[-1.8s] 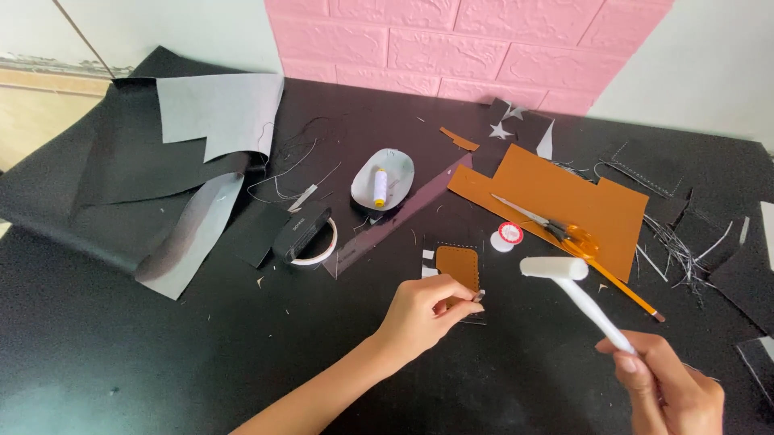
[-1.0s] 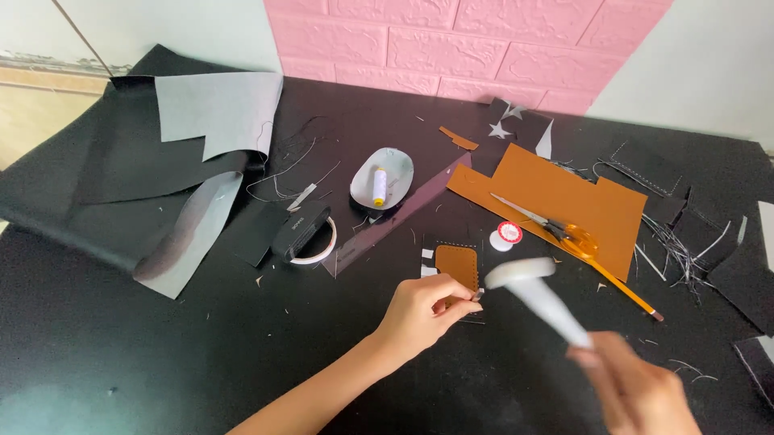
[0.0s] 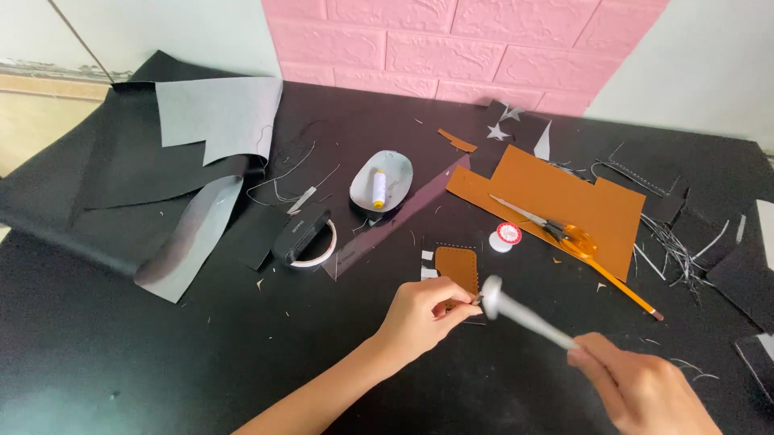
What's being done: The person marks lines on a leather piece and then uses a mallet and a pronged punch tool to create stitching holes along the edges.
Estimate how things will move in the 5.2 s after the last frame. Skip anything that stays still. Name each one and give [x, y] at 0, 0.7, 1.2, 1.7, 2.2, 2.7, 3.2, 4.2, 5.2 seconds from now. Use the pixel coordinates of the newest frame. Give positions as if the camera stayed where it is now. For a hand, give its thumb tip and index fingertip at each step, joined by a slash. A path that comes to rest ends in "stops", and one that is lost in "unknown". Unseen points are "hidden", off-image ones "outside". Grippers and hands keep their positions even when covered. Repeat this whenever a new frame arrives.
white mallet: [535, 324] [660, 309] [538, 316] [695, 326] [682, 283] [536, 308] [609, 302] [578, 301] [576, 313]
right hand: [587, 360]/[585, 360] [664, 351]/[630, 347] [582, 356]/[572, 356] [693, 366]/[656, 353] [664, 340]/[632, 323] [574, 345]/[568, 335] [641, 336]/[609, 328] [617, 347]/[606, 327] [621, 355]/[605, 345]

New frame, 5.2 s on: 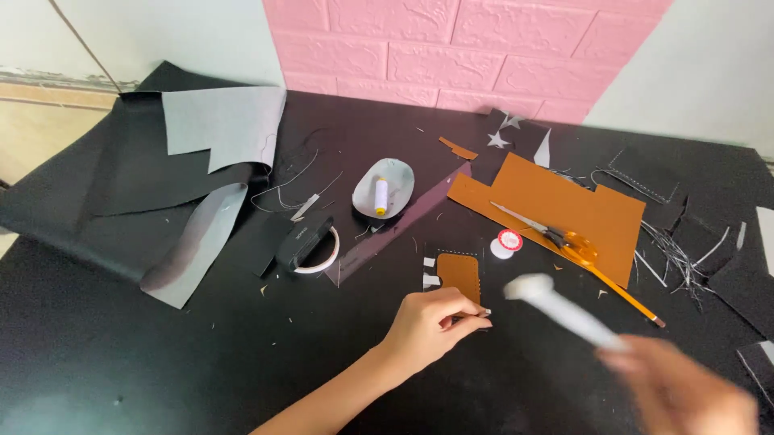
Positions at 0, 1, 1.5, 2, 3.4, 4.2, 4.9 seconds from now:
white mallet: [576, 319] [565, 291] [470, 257] stops
metal pronged punch tool: [483, 313] [474, 309] [476, 301] [476, 303] [472, 296] stops
left hand: [488, 324]/[479, 320] [482, 321]/[473, 312] [474, 314]/[469, 299] [432, 331]/[436, 339] stops
right hand: [620, 360]/[605, 351] [597, 333]/[579, 339] [483, 315]/[468, 291] [464, 320]/[467, 322] [465, 317]/[468, 321] [465, 313]/[474, 324] [466, 313]/[472, 325]

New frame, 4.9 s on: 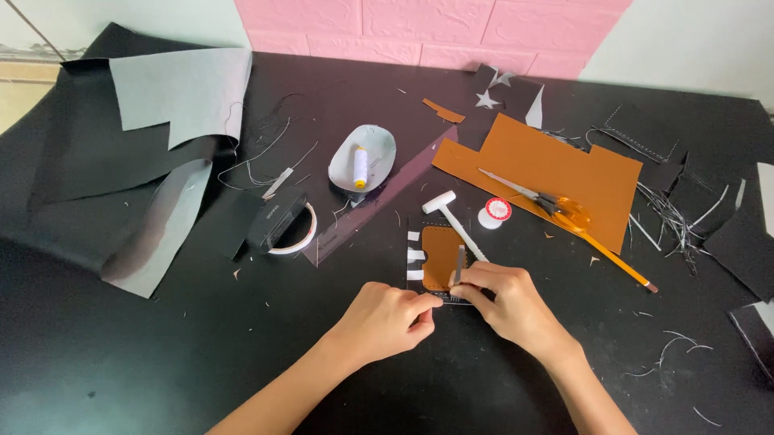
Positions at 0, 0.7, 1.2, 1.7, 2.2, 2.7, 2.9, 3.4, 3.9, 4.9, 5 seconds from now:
white mallet: [458, 228] [458, 228] [458, 228] [466, 231] [545, 224] [573, 240] [528, 229] [482, 234] stops
metal pronged punch tool: [460, 267] [469, 275] [469, 275] [475, 279] [468, 276] [470, 278] [471, 276] [466, 274] [469, 272] stops
left hand: [419, 308]/[427, 314] [422, 309]/[434, 308] [472, 277]/[471, 268] [472, 285]/[476, 278] [473, 286]/[466, 280] [476, 283]/[466, 278] [475, 284]/[465, 280] [399, 300]/[408, 297] [402, 305]/[408, 302] [433, 325]/[439, 304] [433, 326]/[440, 304]
right hand: [455, 288]/[462, 300] [460, 295]/[459, 301] [462, 298]/[454, 291] [489, 270]/[496, 266] [574, 273]/[544, 291] [533, 293]/[525, 292] [484, 299]/[512, 287] [458, 293]/[489, 289] stops

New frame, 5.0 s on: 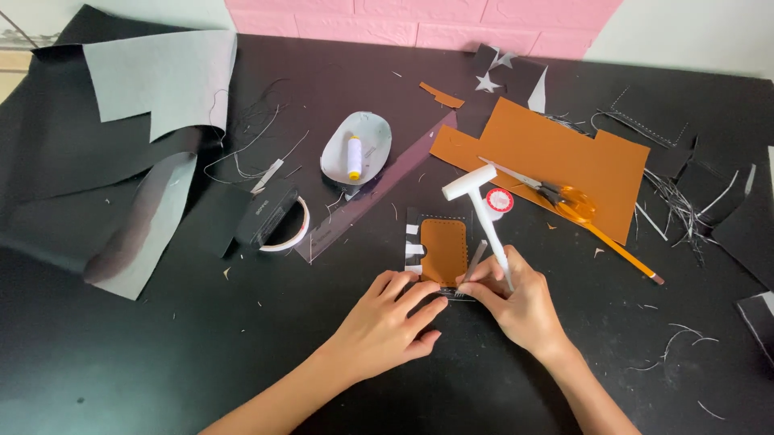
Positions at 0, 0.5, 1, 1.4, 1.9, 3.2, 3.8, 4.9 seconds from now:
white mallet: [487, 227] [476, 230] [473, 232] [470, 233] [466, 234] [472, 243] [475, 253] [486, 236]
left hand: [433, 324]/[441, 302] [430, 326]/[438, 302] [429, 321]/[439, 301] [430, 322]/[439, 302] [430, 323]/[439, 302] [430, 322]/[440, 301] [489, 283]/[484, 273] [446, 292]/[450, 291]
right hand: [465, 286]/[496, 286] [461, 288]/[495, 286] [458, 286]/[493, 288] [458, 286]/[491, 288] [457, 288]/[489, 288] [461, 289]/[482, 294] [468, 293]/[485, 296] [465, 287]/[498, 292]

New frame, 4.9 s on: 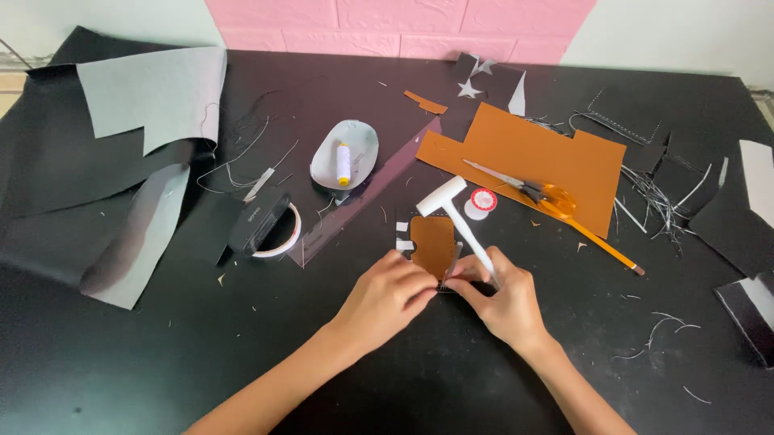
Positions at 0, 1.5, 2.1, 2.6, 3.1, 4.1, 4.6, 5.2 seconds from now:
white mallet: [467, 233] [471, 244] [470, 247] [525, 258] [757, 304] [674, 290] [632, 266] [524, 308]
left hand: [432, 290]/[436, 288] [416, 307]/[428, 291] [469, 273]/[467, 270] [467, 280]/[463, 269] [466, 280]/[461, 269] [465, 277]/[461, 268] [468, 280]/[463, 273] [467, 282]/[458, 275]
right hand: [450, 284]/[481, 287] [451, 284]/[461, 278] [456, 289]/[480, 288] [565, 297]/[554, 307] [728, 329]/[661, 339] [633, 376]/[656, 367] [654, 344]/[645, 353] [568, 338]/[566, 339]

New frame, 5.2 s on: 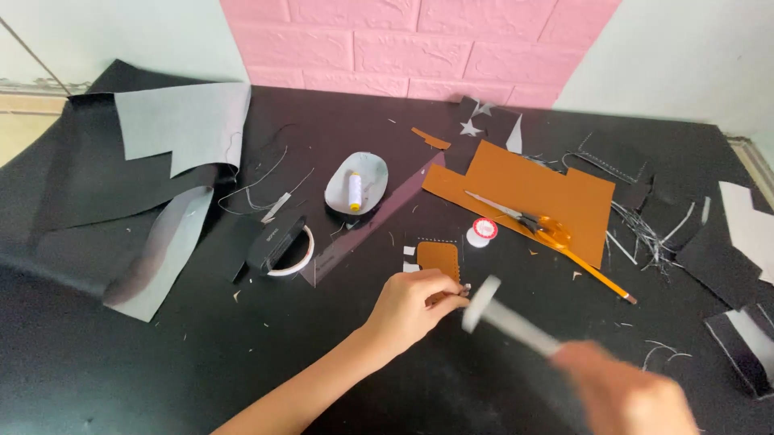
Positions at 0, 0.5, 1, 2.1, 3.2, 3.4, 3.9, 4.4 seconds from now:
white mallet: [522, 330] [455, 250] stops
metal pronged punch tool: [463, 292] [460, 284] [459, 287] [464, 275] [464, 278] [465, 278] [458, 281] [454, 281]
left hand: [469, 302]/[460, 295] [461, 298]/[462, 284] [433, 310]/[439, 311] [426, 317]/[436, 314] stops
right hand: [565, 360]/[563, 361] [479, 281]/[480, 268] [452, 304]/[452, 300] [456, 300]/[455, 299] [456, 299]/[457, 302] stops

